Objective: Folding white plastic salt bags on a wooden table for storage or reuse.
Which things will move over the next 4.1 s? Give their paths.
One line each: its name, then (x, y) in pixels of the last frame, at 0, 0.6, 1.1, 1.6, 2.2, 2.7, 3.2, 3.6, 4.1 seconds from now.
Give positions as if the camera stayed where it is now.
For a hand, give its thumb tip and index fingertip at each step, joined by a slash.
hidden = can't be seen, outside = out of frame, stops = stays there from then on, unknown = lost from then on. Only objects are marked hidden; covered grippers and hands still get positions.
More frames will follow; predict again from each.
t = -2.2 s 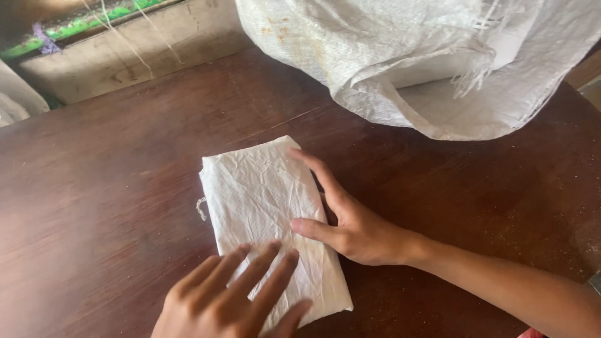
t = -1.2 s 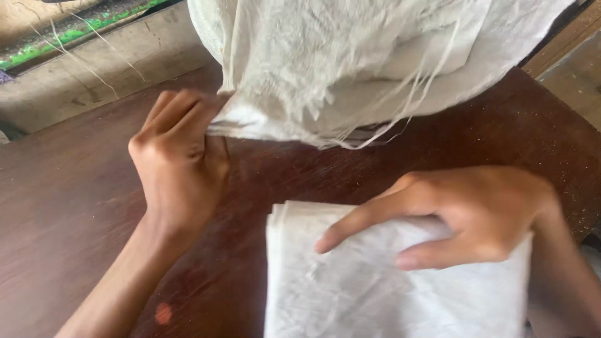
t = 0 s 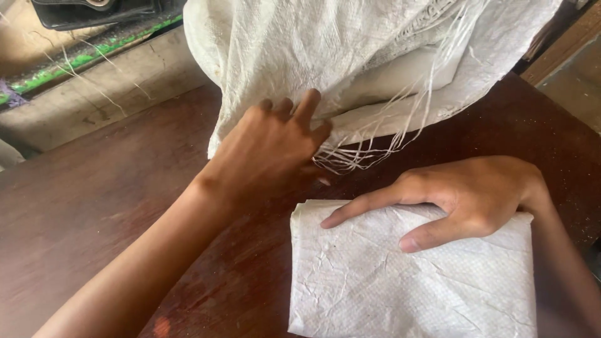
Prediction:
small folded white plastic bag: (413, 277) (437, 201) (378, 109) (315, 109) (307, 82) hidden hidden hidden hidden
large stained white woven storage sack: (362, 56) (382, 44) (324, 26) (324, 51) (340, 65) (334, 63) (348, 48) (345, 47) (294, 49)
left hand: (318, 151)/(314, 118) outside/(235, 40) (231, 50)/(229, 7) (219, 81)/(212, 35) (205, 82)/(202, 43) (267, 104)/(279, 50) (336, 83)/(304, 25) (379, 71)/(351, 17) (338, 97)/(329, 72)
right hand: (404, 252)/(335, 217) (441, 167)/(387, 107) (360, 78)/(363, 33) (313, 48)/(324, 66) (293, 41)/(308, 66) (307, 84)/(321, 85) (327, 84)/(327, 73) (419, 63)/(425, 48) (366, 124)/(377, 110)

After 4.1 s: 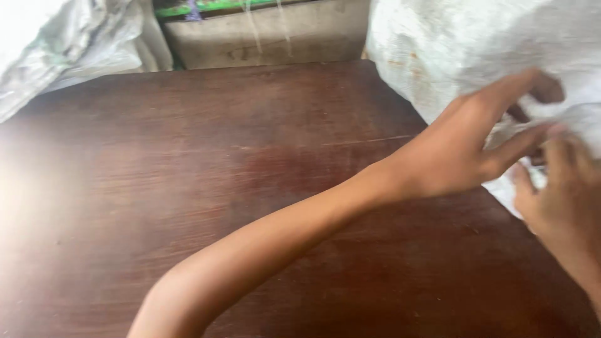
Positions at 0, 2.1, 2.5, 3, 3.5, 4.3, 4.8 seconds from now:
large stained white woven storage sack: (498, 66) (428, 91) stops
white salt bag with blue print and green patch: hidden (26, 161) (162, 162) (242, 223) stops
left hand: (547, 134)/(546, 104) (175, 70)/(176, 51) (291, 154)/(284, 121) (242, 209)/(226, 155) (244, 211)/(234, 159) (252, 210)/(235, 163) (250, 210)/(235, 164)
right hand: (511, 170)/(535, 162) (198, 30)/(170, 47) (332, 118)/(330, 101) (430, 153)/(442, 147) (431, 178)/(439, 147) (445, 173)/(444, 155) (468, 158)/(442, 160)

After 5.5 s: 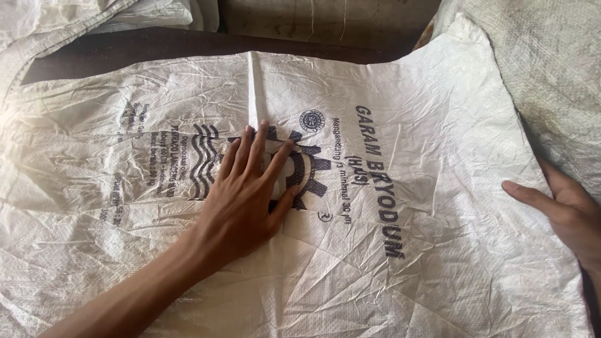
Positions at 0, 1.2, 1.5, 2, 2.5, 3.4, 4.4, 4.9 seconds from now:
white salt bag with blue print and green patch: (282, 207) (277, 202) (278, 202) (266, 205) (259, 198) (300, 206) (324, 200) (320, 197)
left hand: (295, 189)/(287, 140) (298, 187)/(289, 140) (302, 188)/(292, 140) (263, 138)/(273, 128) (246, 133)/(247, 145) (316, 144)/(325, 150) (226, 140)/(219, 154) (257, 146)/(224, 96)
right hand: (510, 187)/(505, 160) (509, 202)/(476, 179) (498, 189)/(456, 153) (367, 245)/(339, 189) (419, 182)/(405, 166) (395, 189)/(384, 181) (450, 155)/(448, 127) (365, 203)/(357, 152)

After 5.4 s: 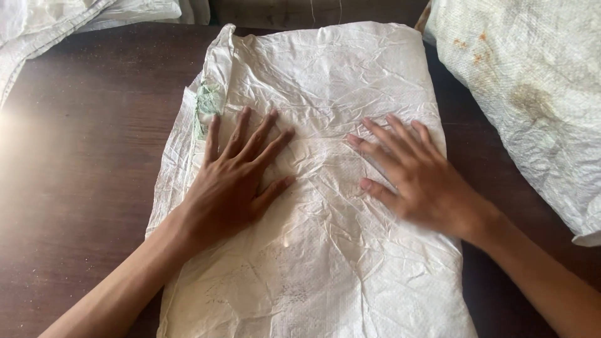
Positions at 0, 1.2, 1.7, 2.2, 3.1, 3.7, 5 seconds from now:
white salt bag with blue print and green patch: (310, 188) (314, 186) (310, 182) (311, 186) (307, 185) (308, 182) (336, 49)
left hand: (292, 181)/(292, 129) (294, 172)/(294, 121) (286, 165)/(286, 117) (279, 163)/(281, 113) (302, 186)/(294, 129) (300, 192)/(285, 127) outside
right hand: (363, 185)/(353, 135) (434, 260)/(415, 204) (429, 323)/(455, 260) (460, 328)/(443, 281) (345, 193)/(345, 130) (347, 216)/(343, 130) (461, 25)/(422, 4)

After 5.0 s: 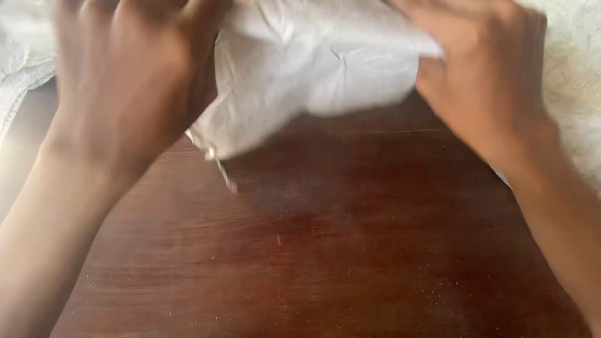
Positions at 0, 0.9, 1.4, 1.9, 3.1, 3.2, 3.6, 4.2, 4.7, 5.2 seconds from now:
white salt bag with blue print and green patch: (310, 61) (321, 195) (325, 190) (326, 183) (323, 186) (323, 186) (323, 192) (321, 187) stops
left hand: (194, 18)/outside (322, 218)/(307, 168) (313, 209)/(310, 148) (313, 201)/(306, 145) stops
right hand: (425, 28)/(386, 12) (376, 226)/(358, 181) (358, 186)/(347, 134) (342, 241)/(319, 190) (380, 207)/(365, 151) (381, 206)/(367, 150) (386, 193)/(374, 139) (388, 180)/(376, 130) stops

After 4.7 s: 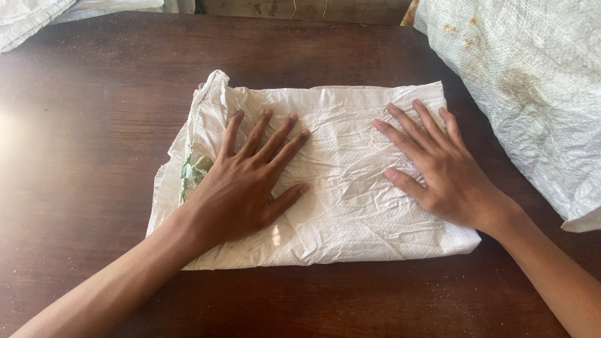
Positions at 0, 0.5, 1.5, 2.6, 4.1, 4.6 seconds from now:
right hand: (388, 176)/(380, 121) (386, 175)/(379, 123) (399, 155)/(402, 101) (398, 158)/(400, 106) (377, 180)/(367, 127) (367, 193)/(354, 144)

